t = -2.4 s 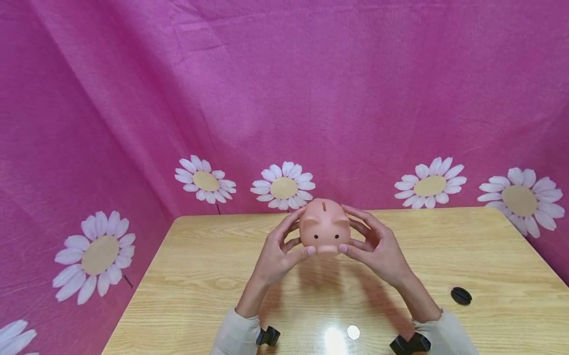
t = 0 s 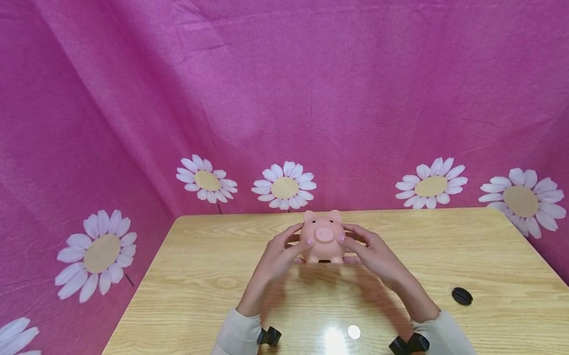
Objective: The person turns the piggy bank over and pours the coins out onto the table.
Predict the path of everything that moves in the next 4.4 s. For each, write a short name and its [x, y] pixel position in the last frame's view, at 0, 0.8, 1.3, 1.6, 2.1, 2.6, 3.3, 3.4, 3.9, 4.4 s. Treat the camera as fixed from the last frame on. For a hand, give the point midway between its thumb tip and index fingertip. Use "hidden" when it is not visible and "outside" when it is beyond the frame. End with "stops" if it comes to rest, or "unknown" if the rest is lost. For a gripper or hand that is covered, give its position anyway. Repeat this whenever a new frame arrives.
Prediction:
pink piggy bank: [323, 237] [324, 240] [325, 227] [326, 228] [326, 231] [324, 232] [324, 237] [324, 237] [324, 235] [324, 224]

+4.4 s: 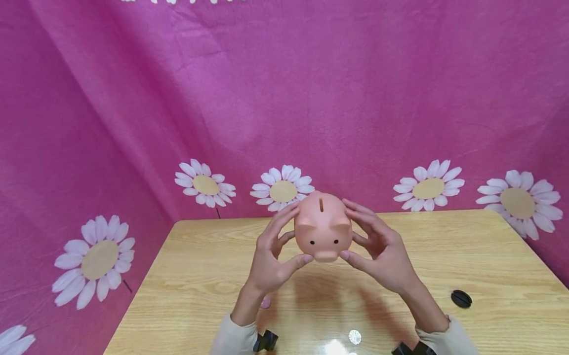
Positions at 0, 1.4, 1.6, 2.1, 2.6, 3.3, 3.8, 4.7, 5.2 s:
pink piggy bank: [323, 227] [322, 235] [321, 237] [321, 238] [322, 238] [323, 228] [323, 232] [323, 236] [323, 239]

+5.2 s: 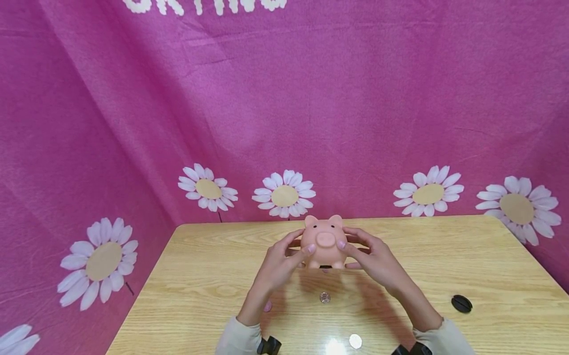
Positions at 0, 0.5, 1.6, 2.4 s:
pink piggy bank: [324, 243] [324, 243] [324, 245] [300, 259]
left hand: [313, 234] [313, 234] [313, 242] [293, 255]
right hand: [340, 233] [341, 233] [340, 243] [316, 256]

